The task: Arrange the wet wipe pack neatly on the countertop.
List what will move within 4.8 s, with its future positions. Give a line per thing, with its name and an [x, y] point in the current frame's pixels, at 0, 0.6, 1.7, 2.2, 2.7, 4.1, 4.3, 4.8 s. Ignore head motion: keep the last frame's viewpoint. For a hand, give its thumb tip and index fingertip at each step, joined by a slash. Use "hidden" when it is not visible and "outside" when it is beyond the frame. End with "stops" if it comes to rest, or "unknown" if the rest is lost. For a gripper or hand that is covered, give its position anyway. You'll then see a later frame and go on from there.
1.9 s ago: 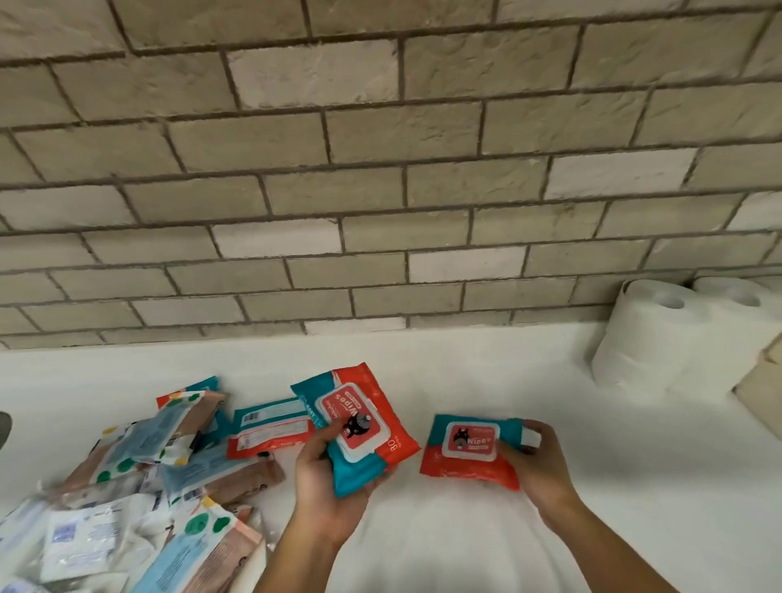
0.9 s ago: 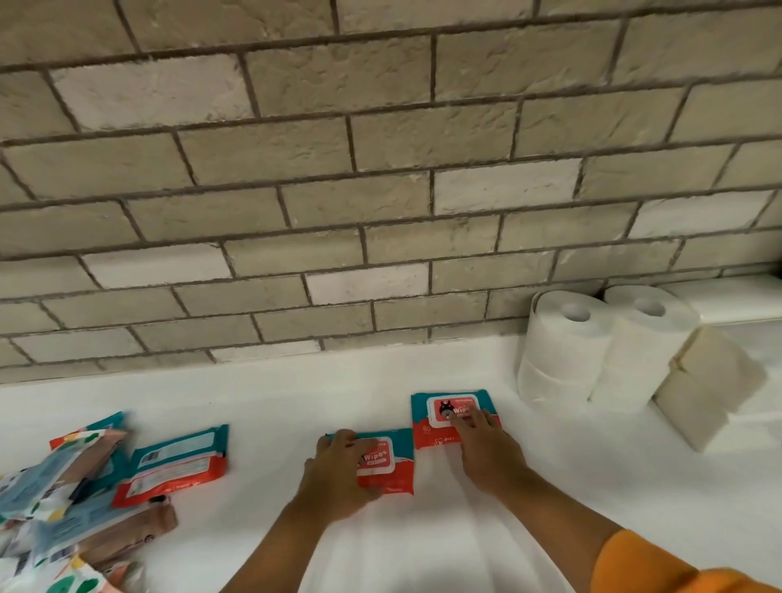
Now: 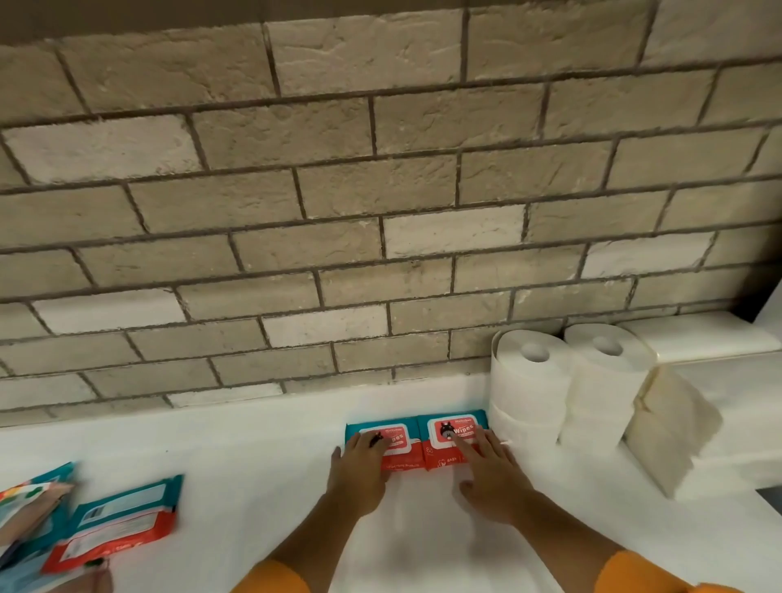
red and teal wipe pack: [119, 523] [119, 523] [119, 523] [95, 528] [118, 527] [144, 553] [138, 551] [64, 574]
red and teal wipe pack: [46, 495] [46, 495] [46, 495] [46, 495] [46, 495] [18, 476] outside outside
left hand: [400, 466]/[391, 432] [356, 486]/[361, 489] outside outside outside outside outside outside
right hand: [457, 476]/[454, 428] [442, 519]/[447, 500] outside/[146, 590] [87, 561]/[94, 498] [105, 564]/[125, 497] [106, 580]/[130, 553] [97, 583]/[121, 547] outside/[55, 563]

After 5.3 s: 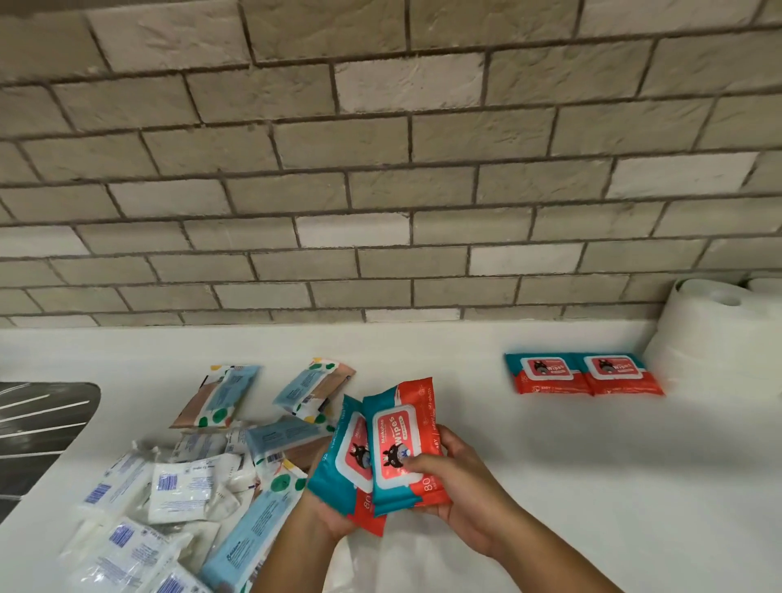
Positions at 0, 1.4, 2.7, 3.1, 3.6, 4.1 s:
red and teal wipe pack: [404, 445] [615, 375] [611, 367] [613, 367] [602, 369] [641, 390]
red and teal wipe pack: [348, 465] [508, 417] [537, 366] [547, 362] [551, 357] [558, 352]
left hand: [350, 453]/[362, 464] [525, 422]/[507, 405] [543, 366]/[505, 363] [539, 358]/[516, 350] [542, 344]/[521, 334] [617, 366]/[608, 357]
right hand: [400, 462]/[406, 430] [625, 384]/[621, 369] [623, 374]/[630, 377] [627, 370]/[630, 374] [633, 366]/[622, 361] [680, 350]/[647, 358]

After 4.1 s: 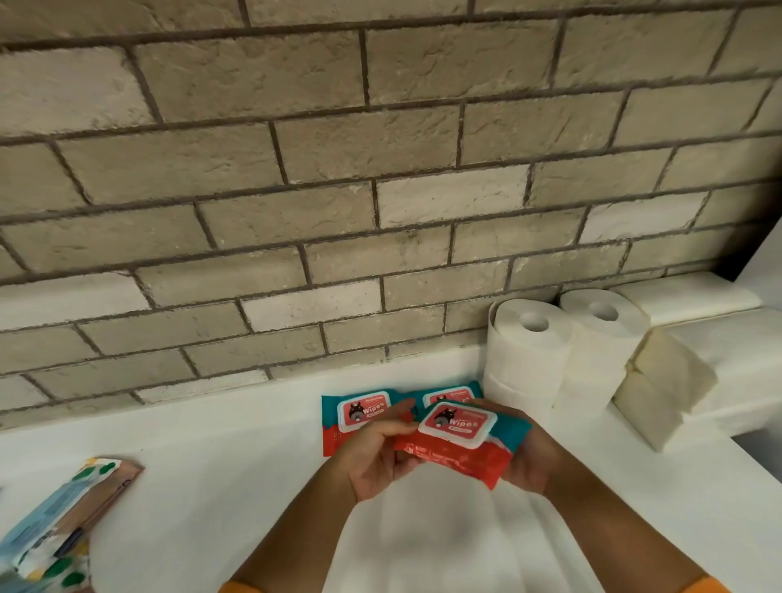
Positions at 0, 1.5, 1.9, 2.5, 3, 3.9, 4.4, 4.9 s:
red and teal wipe pack: [463, 438] [452, 405] [453, 408] [441, 415] stops
red and teal wipe pack: [360, 417] [378, 417] [376, 417] [380, 422] stops
pastel patterned wipe pack: [51, 580] [51, 580] [51, 580] [51, 580] [51, 580] [81, 567] [88, 568] [100, 579]
left hand: [421, 426]/[420, 410] [392, 417]/[366, 410] [379, 426]/[367, 420] [277, 506]/[279, 513] outside outside outside outside
right hand: [485, 395]/[458, 405] [452, 451]/[453, 408] [436, 451]/[441, 408] [333, 486]/[340, 439] [148, 587]/[155, 555] outside outside outside

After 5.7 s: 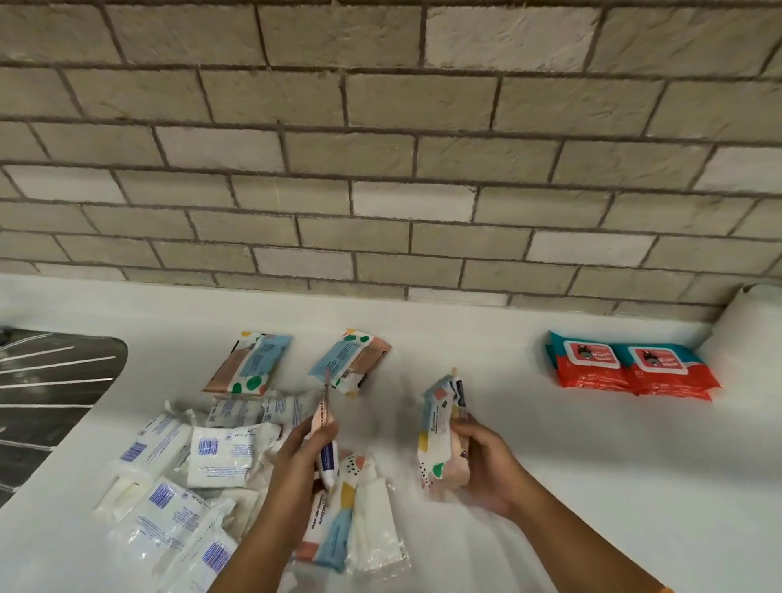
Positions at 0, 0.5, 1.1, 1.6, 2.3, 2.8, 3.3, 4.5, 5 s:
pastel patterned wipe pack: [442, 434] [492, 453] [611, 444] [664, 391] [633, 362] [637, 364] [659, 361] [669, 359] [669, 359]
pastel patterned wipe pack: [326, 438] [406, 420] [512, 430] [566, 418] [586, 348] stops
left hand: [339, 426]/[329, 417] [409, 410]/[425, 396] [531, 441]/[528, 426] [564, 412]/[570, 408] [608, 356]/[590, 354] [604, 356]/[583, 361] [608, 359]/[567, 360] [583, 391]/[553, 378] [458, 446]/[457, 432]
right hand: [446, 425]/[431, 421] [526, 469]/[505, 439] [656, 447]/[643, 431] [703, 394]/[699, 390] [661, 372]/[660, 371] [661, 372]/[662, 374] [674, 378]/[680, 378] [673, 420]/[664, 418] [518, 461]/[509, 461]

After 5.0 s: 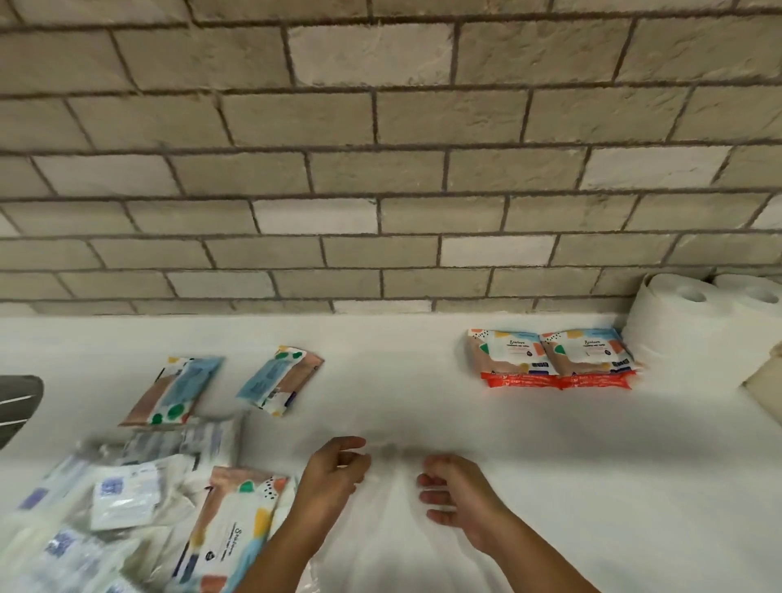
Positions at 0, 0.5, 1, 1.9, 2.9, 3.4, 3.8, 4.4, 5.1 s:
pastel patterned wipe pack: [172, 390] [172, 390] [172, 390] [187, 381] [177, 392] [246, 495] [279, 486] [368, 452] [459, 444]
pastel patterned wipe pack: [230, 528] [230, 528] [214, 540] [244, 518] [301, 468] [330, 486] [403, 440] [465, 454] [534, 439]
left hand: [366, 461]/[366, 446] [235, 512]/[232, 495] [189, 500]/[190, 493] [198, 407]/[165, 390] [146, 394]/[185, 384] [226, 500]/[243, 472] [284, 516]/[287, 473] [392, 467]/[388, 447] [509, 489]/[477, 440]
right hand: [428, 469]/[422, 469] [289, 502]/[287, 489] [207, 570]/[245, 468] [265, 519]/[277, 482] [309, 445]/[281, 465] [331, 530]/[333, 477] [429, 432]/[413, 423] [500, 466]/[487, 429] [560, 428]/[542, 405]

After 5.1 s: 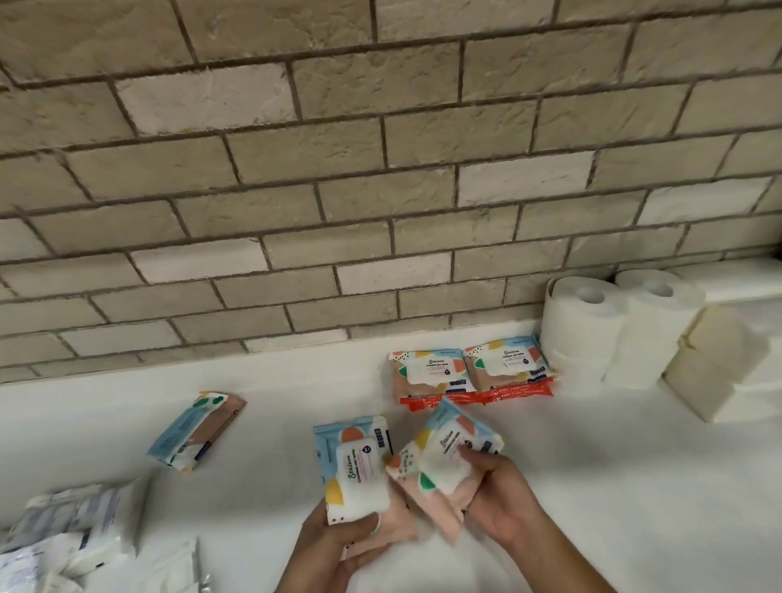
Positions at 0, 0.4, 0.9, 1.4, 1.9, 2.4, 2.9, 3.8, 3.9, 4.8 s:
pastel patterned wipe pack: [362, 482] [388, 412] [417, 370] [431, 368] stops
pastel patterned wipe pack: [197, 432] [197, 432] [197, 432] [197, 432] [197, 432] [197, 432] [197, 432] [193, 430] [194, 430] [167, 488]
pastel patterned wipe pack: [445, 465] [507, 383] [507, 360] [508, 361] [513, 357] stops
left hand: [390, 533]/[374, 477] [399, 447]/[372, 423] [406, 376]/[401, 365] [408, 356]/[407, 356] [401, 359]/[385, 355] [341, 428]/[349, 422] [139, 510]/[150, 503] [11, 538]/[17, 532] [16, 536]/[20, 529] [114, 537]/[116, 527]
right hand: [457, 454]/[443, 430] [517, 378]/[513, 360] [512, 364]/[523, 365] [519, 364]/[529, 374] [490, 400]/[498, 406] [411, 440]/[412, 438] [262, 474]/[262, 471] [202, 467]/[176, 425] [201, 466]/[176, 429] [194, 495]/[182, 506]

